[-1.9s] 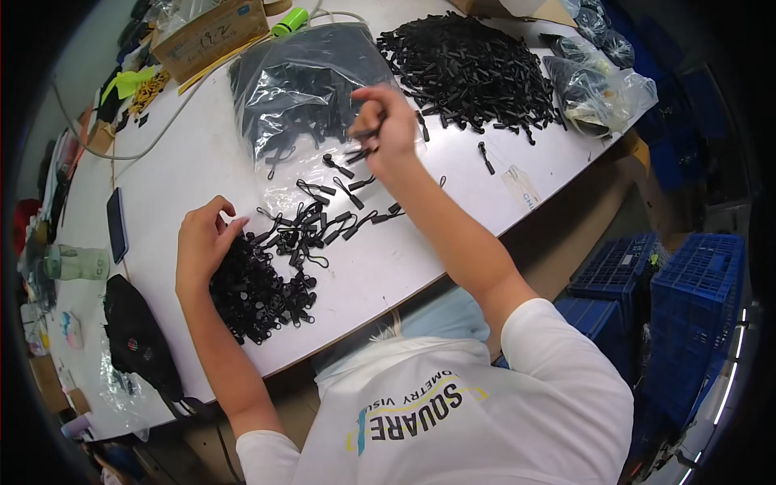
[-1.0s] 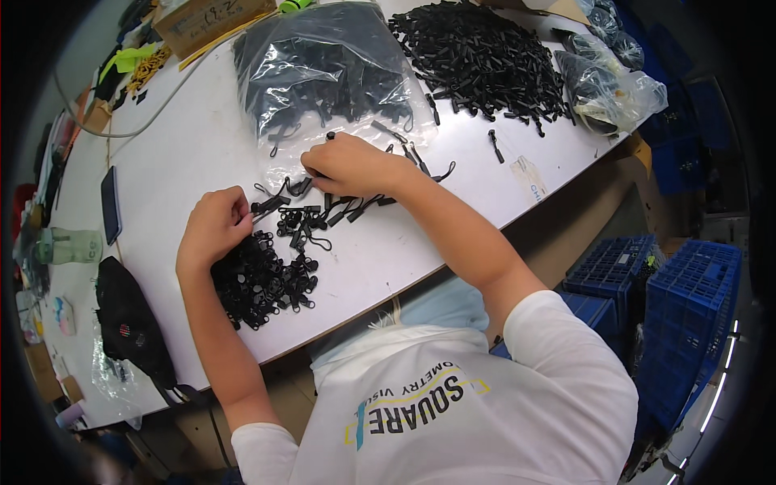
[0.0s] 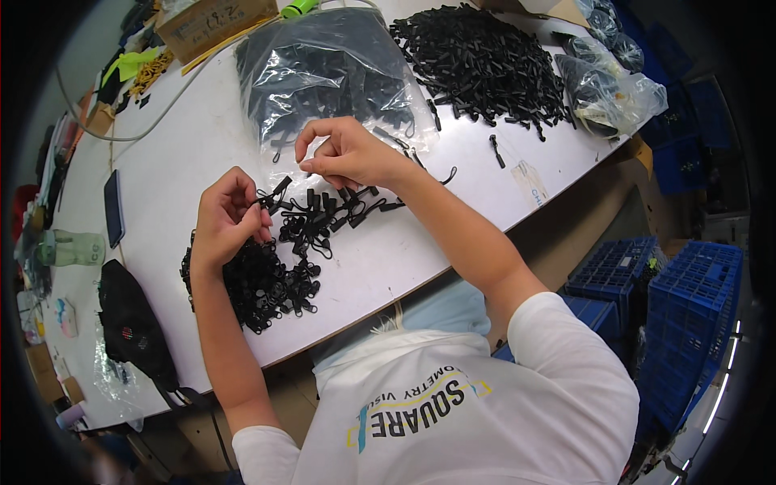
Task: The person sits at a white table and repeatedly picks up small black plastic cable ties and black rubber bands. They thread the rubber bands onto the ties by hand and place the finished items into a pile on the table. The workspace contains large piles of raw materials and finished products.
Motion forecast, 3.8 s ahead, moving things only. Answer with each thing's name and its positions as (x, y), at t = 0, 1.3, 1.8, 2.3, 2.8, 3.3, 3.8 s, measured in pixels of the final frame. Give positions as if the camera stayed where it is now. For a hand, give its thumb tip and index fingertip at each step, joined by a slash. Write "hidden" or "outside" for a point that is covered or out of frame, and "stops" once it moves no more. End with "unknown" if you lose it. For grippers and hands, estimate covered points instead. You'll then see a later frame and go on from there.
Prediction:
black zipper pull with cord loop: (310, 173) (282, 193) (283, 192) (280, 190) (280, 190) (285, 183) (271, 189)
small black zipper slider: (258, 202) (274, 196) (276, 191) (274, 184) (275, 186) (279, 182) hidden
left hand: (257, 203)/(251, 201) (269, 197)/(271, 194) (277, 192)/(274, 195) (274, 186)/(270, 191) (275, 185)/(271, 191) (280, 180)/(276, 188) (246, 167)/(261, 163)
right hand: (304, 169)/(309, 166) (301, 194)/(301, 190) (307, 204)/(308, 202) (288, 203)/(302, 199) (290, 199)/(300, 196) (287, 196)/(297, 190) (285, 192)/(295, 182)

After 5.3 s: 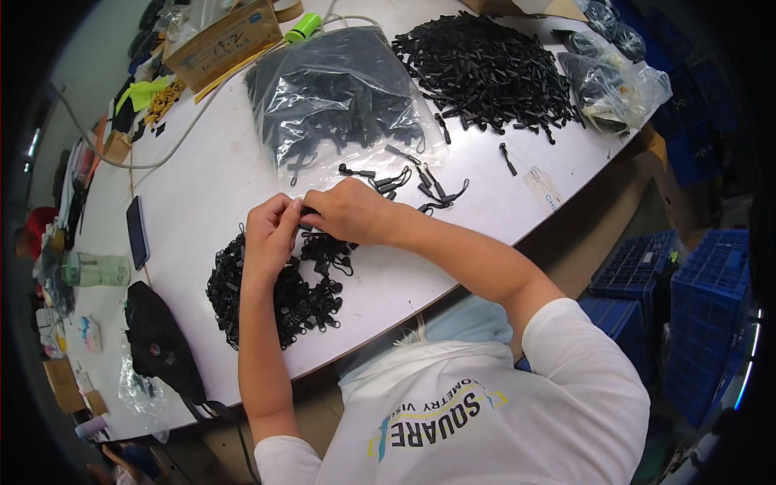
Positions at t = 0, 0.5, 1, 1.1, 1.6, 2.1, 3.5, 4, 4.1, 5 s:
left hand: (298, 198)/(300, 221) (277, 194)/(283, 212) (292, 207)/(295, 197) (294, 213)/(296, 198) (296, 216)/(296, 196) (294, 218)/(298, 190) (294, 220)/(296, 196) (291, 221)/(296, 199) (291, 220)/(295, 199) (292, 210)/(288, 202)

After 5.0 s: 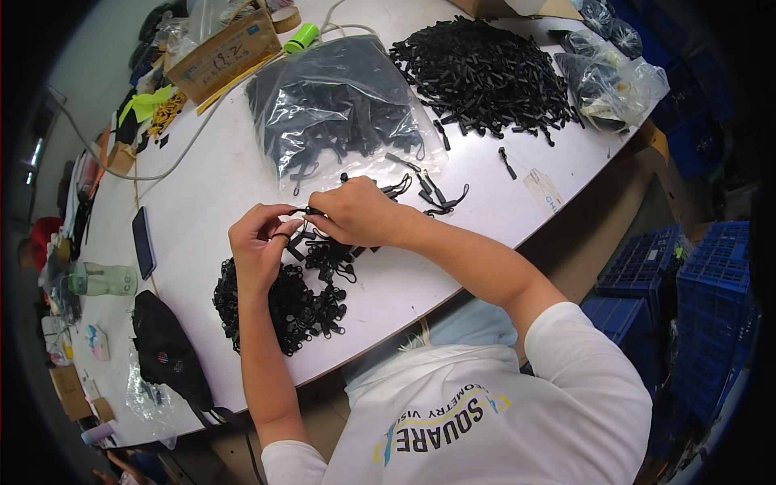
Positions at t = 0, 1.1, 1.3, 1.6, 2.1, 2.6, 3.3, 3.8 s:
black zipper pull with cord loop: (310, 211) (317, 218) (313, 214) (313, 218) (310, 217) (298, 227) (308, 223) (305, 221)
left hand: (294, 220)/(290, 212) (297, 212)/(295, 206) (298, 222)/(298, 211) (298, 222)/(302, 208) (295, 219)/(293, 217) (296, 220)/(289, 223) (300, 219)/(297, 224) (285, 224)/(280, 234)
right hand: (310, 224)/(325, 214) (313, 232)/(318, 220) (311, 229)/(319, 217) (319, 228)/(324, 215) (315, 230)/(327, 220) (310, 242)/(321, 232) (317, 234)/(325, 226) (313, 232)/(319, 220)

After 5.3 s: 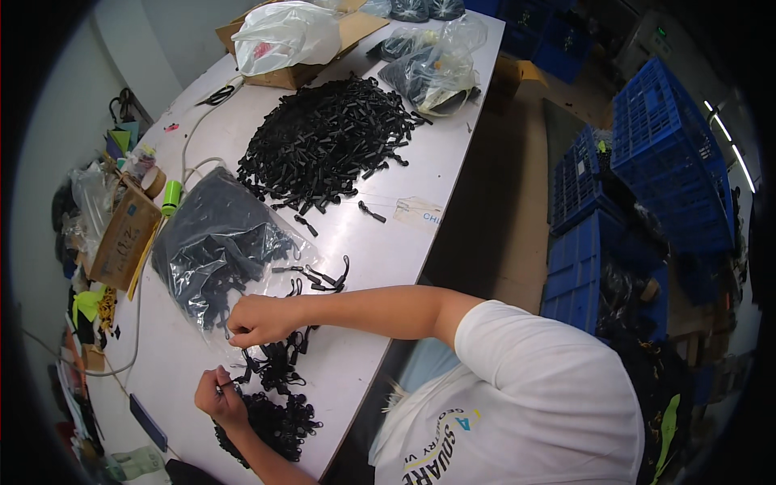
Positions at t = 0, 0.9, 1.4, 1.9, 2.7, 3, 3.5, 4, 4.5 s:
black zipper pull with cord loop: (232, 335) (239, 348) (239, 355) (248, 365) (244, 365) (247, 350) (252, 354) stops
left hand: (218, 366)/(224, 378) (244, 358)/(241, 359) (241, 366)/(241, 369) (239, 369)/(238, 373) (236, 359)/(233, 365) (228, 385)/(209, 388) (248, 383)/(235, 381) (238, 375)/(234, 379) (236, 375)/(233, 375)
right hand: (236, 345)/(254, 333) (244, 358)/(251, 347) (244, 361)/(258, 353) (259, 368)/(260, 365) (257, 374)/(240, 371) (256, 351)/(255, 361) (243, 351)/(262, 357) (248, 354)/(267, 350) (254, 361)/(255, 356)

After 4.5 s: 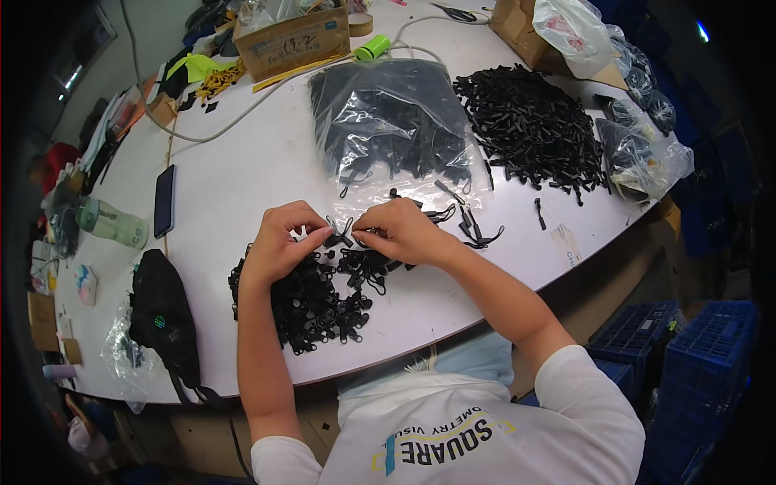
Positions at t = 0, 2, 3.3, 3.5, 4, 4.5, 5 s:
black zipper pull with cord loop: (363, 232) (351, 228) (353, 236) (352, 228) (360, 217) (347, 225) (347, 221)
small black zipper slider: (332, 228) (346, 225) (346, 229) (346, 230) (350, 222) (340, 222) (343, 220)
left hand: (327, 233)/(324, 231) (344, 224)/(336, 232) (348, 228)/(339, 232) (340, 221)/(332, 230) (349, 221)/(345, 225) (337, 216)/(333, 221) (338, 214)/(334, 222)
right hand: (358, 237)/(359, 233) (355, 249)/(360, 244) (358, 250)/(360, 244) (348, 244)/(360, 241) (370, 214)/(377, 218) (356, 231)/(360, 226) (354, 230)/(356, 223)

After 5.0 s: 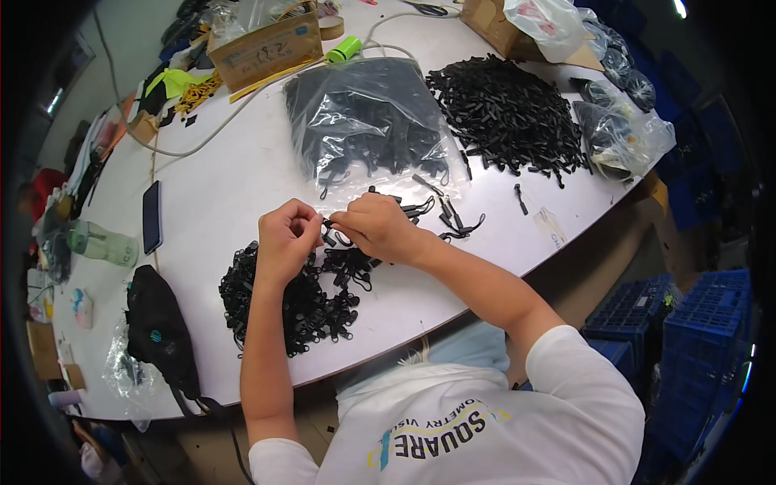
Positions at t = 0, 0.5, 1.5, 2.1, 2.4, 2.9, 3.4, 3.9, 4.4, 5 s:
black zipper pull with cord loop: (329, 222) (334, 223) (356, 221) (364, 230) (363, 224) (357, 219) (358, 217) (367, 223) (350, 225) (319, 235)
left hand: (319, 215)/(316, 224) (325, 219)/(319, 226) (342, 210)/(337, 219) (340, 205)/(334, 217) (342, 210)/(350, 205) (336, 223)/(342, 213) (350, 225)/(350, 211) (359, 226)/(355, 222) (334, 215)/(331, 215) (299, 220)/(290, 237)
right hand: (336, 229)/(336, 223) (346, 230)/(349, 229) (352, 226)/(354, 221) (353, 234)/(357, 228) (350, 230)/(353, 224) (350, 226)/(356, 222) (361, 220)/(368, 216) (354, 231)/(364, 227) (345, 235)/(348, 231) (335, 249)/(345, 232)

